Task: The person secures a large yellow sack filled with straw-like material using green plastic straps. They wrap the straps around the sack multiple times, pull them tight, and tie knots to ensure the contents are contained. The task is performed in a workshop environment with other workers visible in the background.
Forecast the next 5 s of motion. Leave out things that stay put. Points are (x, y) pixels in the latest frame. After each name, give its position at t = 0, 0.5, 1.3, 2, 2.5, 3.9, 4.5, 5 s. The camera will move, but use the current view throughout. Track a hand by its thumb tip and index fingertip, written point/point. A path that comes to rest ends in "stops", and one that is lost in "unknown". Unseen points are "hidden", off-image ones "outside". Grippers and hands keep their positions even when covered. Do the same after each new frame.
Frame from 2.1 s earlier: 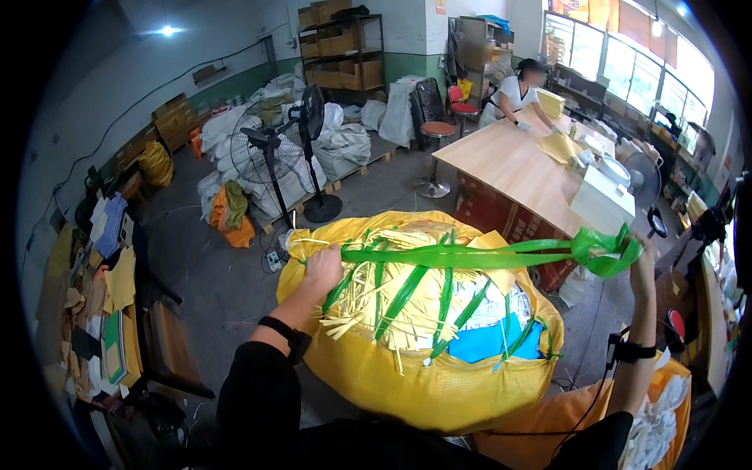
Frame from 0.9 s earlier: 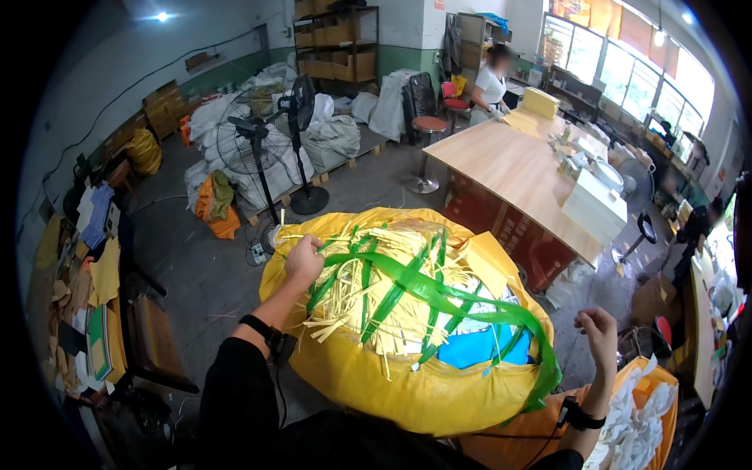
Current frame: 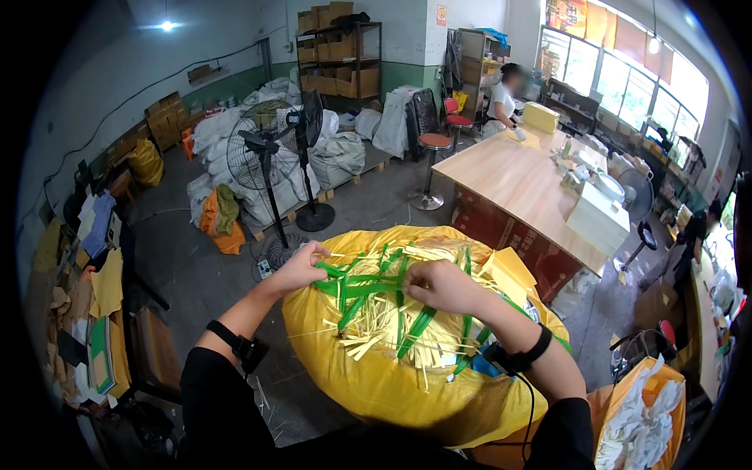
long green plastic strap: (382, 283) (297, 278) (370, 172) (547, 240) (532, 279) (512, 321) (522, 321) (505, 314)
left hand: (324, 275)/(328, 260) (281, 278)/(285, 275) (304, 194)/(326, 162) (400, 280)/(392, 276) (384, 277)/(377, 278) (381, 274)/(372, 279) (374, 276)/(362, 277) (343, 253)/(341, 238)
right hand: (409, 293)/(411, 287) (302, 306)/(304, 270) (430, 167)/(434, 200) (607, 240)/(608, 234) (589, 291)/(585, 287) (575, 355)/(566, 352) (574, 337)/(565, 329) (549, 310)/(543, 307)

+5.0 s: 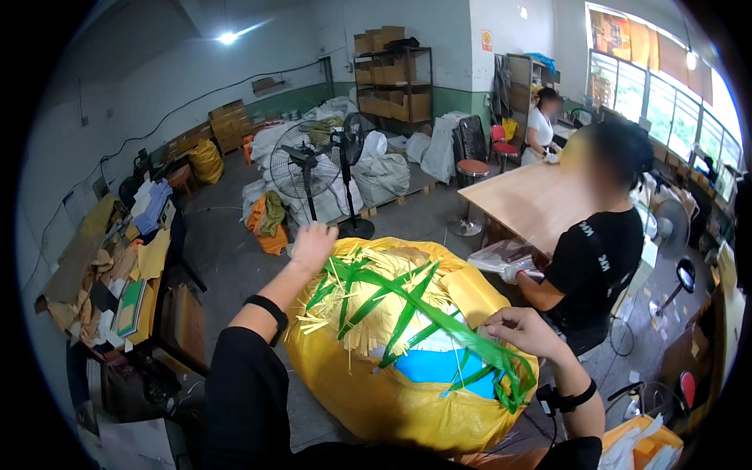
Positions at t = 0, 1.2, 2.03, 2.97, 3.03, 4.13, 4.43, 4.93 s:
long green plastic strap: (452, 328) (418, 236) (346, 203) (548, 319) (550, 323) (495, 352) (495, 324) (489, 306)
left hand: (326, 250)/(325, 238) (366, 275)/(366, 284) (263, 66)/(292, 63) (410, 302)/(401, 299) (408, 301)/(403, 299) (419, 289)/(412, 291) (413, 292)/(397, 291) (416, 295)/(417, 297)
right hand: (492, 331)/(490, 328) (492, 155)/(477, 185) (335, 270)/(350, 293) (686, 331)/(684, 336) (682, 336)/(680, 341) (586, 407)/(591, 408) (543, 337)/(544, 319) (418, 295)/(426, 294)

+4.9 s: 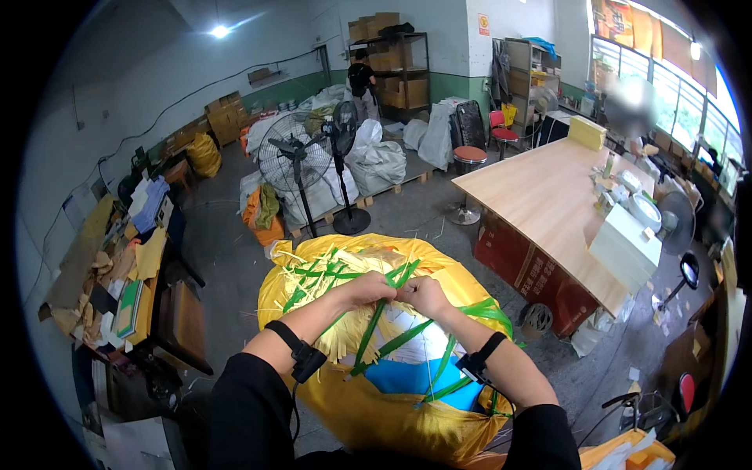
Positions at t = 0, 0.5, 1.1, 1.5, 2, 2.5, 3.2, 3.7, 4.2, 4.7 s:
long green plastic strap: (472, 310) (477, 292) (480, 298) (428, 299) (510, 309) (513, 358) (482, 370) (489, 323) (438, 330) (421, 315)
left hand: (392, 298)/(395, 300) (386, 293)/(388, 290) (383, 294)/(373, 287) (371, 277)/(391, 292) (405, 326)/(399, 326) (411, 331)/(410, 323) (411, 322)/(405, 323) (411, 318)/(405, 316) (395, 322)/(388, 312) (406, 322)/(399, 309)
right hand: (396, 298)/(405, 296) (412, 286)/(423, 287) (408, 312)/(409, 311) (361, 339)/(362, 307) (637, 289)/(654, 300) (584, 385)/(588, 383) (551, 421)/(556, 406) (437, 344)/(434, 330) (457, 341)/(459, 328) (446, 327)/(443, 316)

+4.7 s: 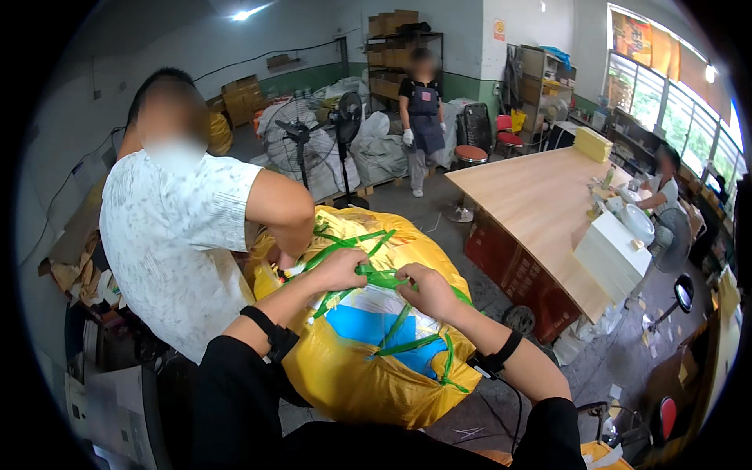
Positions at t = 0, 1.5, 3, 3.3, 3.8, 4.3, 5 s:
long green plastic strap: (381, 277) (368, 292) (491, 341) (488, 361) (475, 360) (476, 381) (494, 359)
left hand: (366, 282)/(363, 270) (332, 312)/(341, 302) (403, 316)/(402, 314) (416, 350)/(409, 340) (417, 344)/(417, 343) (436, 328)/(431, 337) (412, 348)/(406, 349)
right hand: (401, 290)/(400, 280) (408, 328)/(405, 314) (571, 382)/(567, 374) (559, 397)/(557, 392) (529, 405)/(546, 410) (523, 440)/(530, 436) (565, 379)/(561, 346)

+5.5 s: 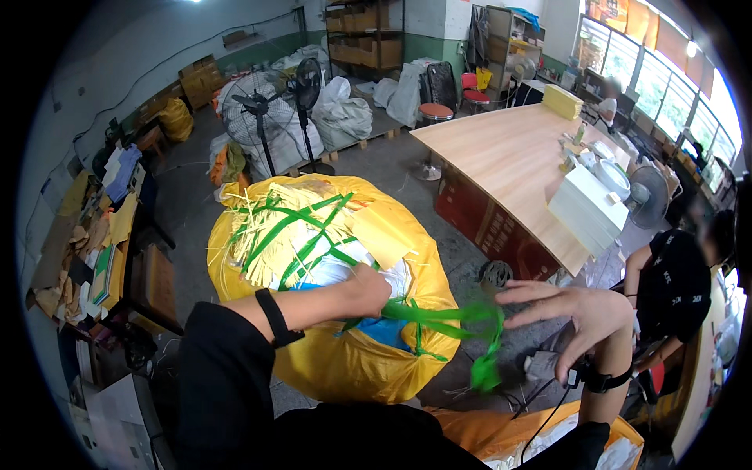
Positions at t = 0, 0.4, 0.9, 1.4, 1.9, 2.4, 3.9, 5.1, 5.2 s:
long green plastic strap: (452, 315) (376, 308) (360, 288) (512, 236) (462, 331) (479, 313) (476, 333) (418, 343) (416, 344)
left hand: (373, 308)/(369, 297) (351, 306)/(354, 293) (341, 270)/(352, 263) (413, 206)/(425, 196) (421, 329)/(424, 316) (401, 315)/(399, 307) (401, 317)/(388, 315) (385, 308)/(381, 306) (385, 310)/(382, 307)
right hand: (556, 377)/(513, 325) (433, 324)/(427, 294) (361, 315)/(377, 313) (523, 271)/(521, 290) (519, 316)/(511, 324) (557, 277)/(549, 284) (549, 302)/(539, 310) (476, 328)/(481, 327) (464, 331)/(471, 330)

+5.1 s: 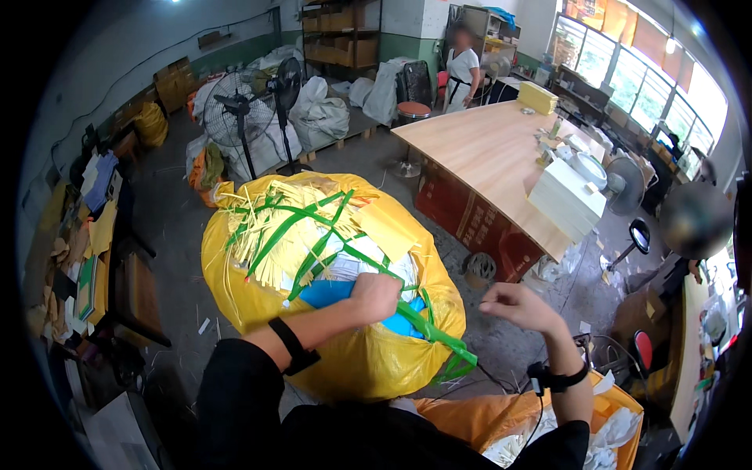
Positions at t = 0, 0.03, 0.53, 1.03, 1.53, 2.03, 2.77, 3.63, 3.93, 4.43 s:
long green plastic strap: (429, 330) (427, 331) (411, 327) (399, 319) (300, 235) (249, 187) (278, 235) (279, 221) (268, 218) (275, 223)
left hand: (395, 299)/(390, 298) (395, 302)/(391, 299) (381, 305)/(377, 288) (378, 296)/(377, 287) (219, 166)/(212, 163) (241, 177)/(234, 166) (275, 244)/(278, 245) (271, 240)/(268, 226) (271, 241)/(273, 229) (269, 223)/(272, 232)
right hand: (487, 309)/(491, 308) (477, 313)/(482, 311) (412, 313)/(407, 288) (407, 302)/(407, 290) (406, 300)/(411, 287) (263, 203)/(262, 209) (250, 219)/(262, 221) (283, 221)/(285, 216) (274, 218)/(274, 208) (282, 245)/(283, 235)

